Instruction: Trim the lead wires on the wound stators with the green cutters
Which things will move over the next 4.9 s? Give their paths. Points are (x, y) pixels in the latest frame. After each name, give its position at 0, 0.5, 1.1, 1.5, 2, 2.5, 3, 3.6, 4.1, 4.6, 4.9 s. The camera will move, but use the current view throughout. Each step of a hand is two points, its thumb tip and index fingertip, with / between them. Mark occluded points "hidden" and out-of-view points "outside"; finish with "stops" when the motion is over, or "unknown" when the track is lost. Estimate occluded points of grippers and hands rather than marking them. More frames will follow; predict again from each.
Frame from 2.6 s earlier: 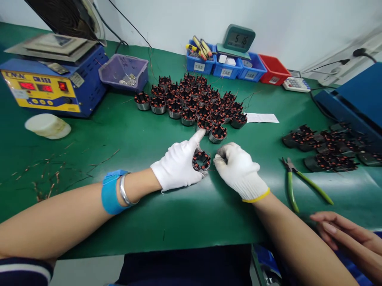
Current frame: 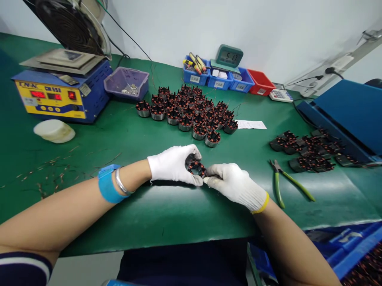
left hand: (202, 184)/(198, 160) (190, 162)/(180, 160) (205, 179)/(203, 165) (201, 177)/(201, 168) (200, 174)/(201, 170) (199, 183)/(200, 168) (202, 175)/(201, 171) (197, 176)/(200, 171) (198, 177)/(200, 174) (196, 178)/(201, 167) (201, 187)/(206, 158)
right hand: (207, 179)/(205, 178) (205, 175)/(206, 183) (206, 177)/(207, 183) (214, 171)/(214, 173) (213, 159)/(214, 161) (207, 168)/(209, 175) (209, 161)/(213, 169) (209, 175)/(208, 182) (198, 183)/(205, 185) (202, 176)/(200, 183) (201, 175)/(202, 180)

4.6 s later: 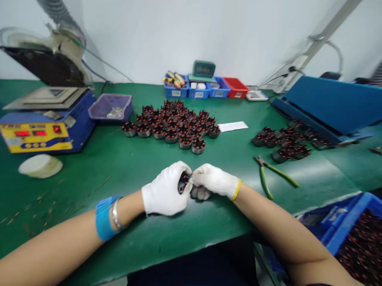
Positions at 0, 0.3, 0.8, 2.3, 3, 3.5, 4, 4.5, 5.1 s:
green-handled cutters: (268, 171) (268, 171) (268, 171) (268, 171) (268, 171) (264, 167) (248, 178) (234, 174) (202, 195)
copper-wound stator: (184, 182) (182, 181) (192, 164) (181, 172) (182, 178) (180, 175) (175, 171) stops
left hand: (187, 186)/(189, 175) (190, 194)/(193, 166) (195, 176)/(193, 154) (188, 179)/(186, 162) (190, 186)/(188, 168) (183, 179)/(183, 175) (181, 173)/(181, 175) (184, 171)/(183, 174) (183, 172)/(184, 174)
right hand: (192, 183)/(191, 190) (191, 183)/(192, 187) (203, 171)/(203, 176) (196, 179)/(194, 153) (203, 172)/(199, 175) (256, 173)/(275, 163) (253, 191)/(256, 175) (228, 190)/(226, 162) (196, 205)/(187, 188)

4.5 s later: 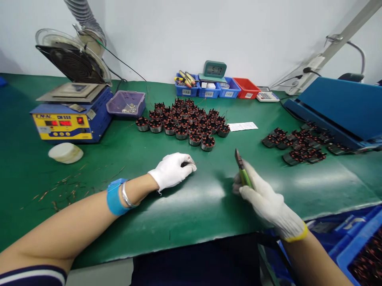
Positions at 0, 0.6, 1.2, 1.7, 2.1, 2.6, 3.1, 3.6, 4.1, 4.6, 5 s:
green-handled cutters: (244, 172) (211, 189) (210, 188) (212, 183) (227, 179) (227, 179) (287, 177) (278, 171) stops
copper-wound stator: (186, 164) (186, 165) (186, 165) (178, 170) (179, 169) hidden hidden hidden hidden hidden hidden
copper-wound stator: (208, 143) (208, 143) (208, 143) (208, 143) (208, 143) (208, 143) (208, 143) (208, 143) (187, 160) (183, 172) (186, 176)
left hand: (194, 166)/(193, 169) (193, 167)/(193, 169) (193, 168)/(193, 169) (176, 135)/(180, 142) (170, 129)/(176, 136) (186, 141)/(186, 140) (266, 203)/(266, 172) (189, 176)/(180, 156) (196, 166)/(183, 141) (195, 178)/(181, 147) (193, 184)/(179, 147)
right hand: (238, 187)/(236, 160) (206, 197)/(197, 182) (204, 196)/(196, 182) (213, 191)/(212, 176) (176, 176)/(180, 159) (225, 199)/(233, 168) (274, 190)/(284, 176) (241, 169)/(247, 154) (210, 176)/(200, 150) (195, 172)/(201, 177) (191, 165)/(190, 170)

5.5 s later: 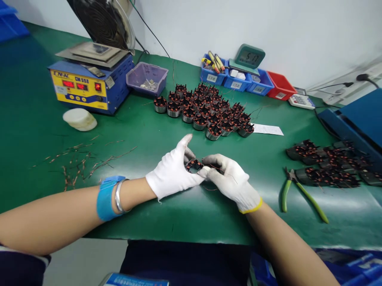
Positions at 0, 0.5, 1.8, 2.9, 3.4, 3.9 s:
copper-wound stator: (194, 166) (196, 169) (198, 172) (197, 176) stops
left hand: (206, 173)/(189, 134) (202, 176)/(195, 134) (200, 182)/(208, 148) (203, 185)/(205, 173) (202, 185)/(203, 178) (203, 184)/(204, 178)
right hand: (204, 169)/(202, 162) (208, 163)/(203, 146) (223, 164)/(225, 170) (215, 182)/(210, 183) (213, 171)/(211, 172) (214, 183)/(208, 184)

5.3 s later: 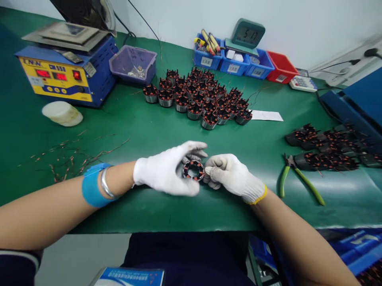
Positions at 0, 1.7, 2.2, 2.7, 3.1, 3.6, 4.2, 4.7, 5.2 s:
green-handled cutters: (295, 172) (295, 172) (295, 172) (295, 172) (295, 172) (283, 172) (232, 203) (211, 192) (241, 183)
copper-wound stator: (193, 171) hidden hidden (187, 161) (194, 168) (188, 160) (190, 159) (191, 159) (178, 161)
right hand: (203, 172)/(207, 177) (210, 164)/(217, 167) (208, 167)/(203, 154) (208, 166)/(202, 157) (231, 171)/(226, 170) (274, 187)/(292, 172) (228, 210)/(219, 172) (203, 199)/(196, 168) (241, 197)/(245, 167)

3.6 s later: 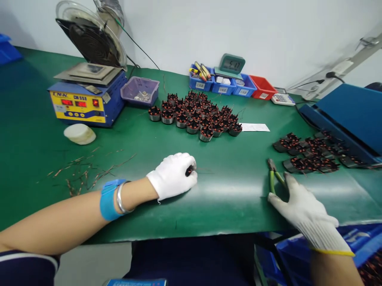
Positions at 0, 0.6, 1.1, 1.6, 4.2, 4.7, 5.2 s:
green-handled cutters: (275, 176) (231, 205) (212, 196) (238, 188) hidden hidden hidden
copper-wound stator: (190, 169) (191, 168) (192, 168) (181, 170) hidden hidden hidden
copper-wound stator: (206, 134) (206, 134) (206, 134) (206, 134) hidden hidden (203, 154)
left hand: (193, 172)/(192, 169) (196, 168)/(194, 170) (195, 168)/(194, 171) (190, 180)/(186, 166) (56, 211)/(79, 203) (47, 201)/(55, 202) (214, 168)/(199, 130)
right hand: (268, 190)/(282, 176) (227, 210)/(218, 178) (205, 200)/(197, 176) (238, 200)/(239, 173) unknown

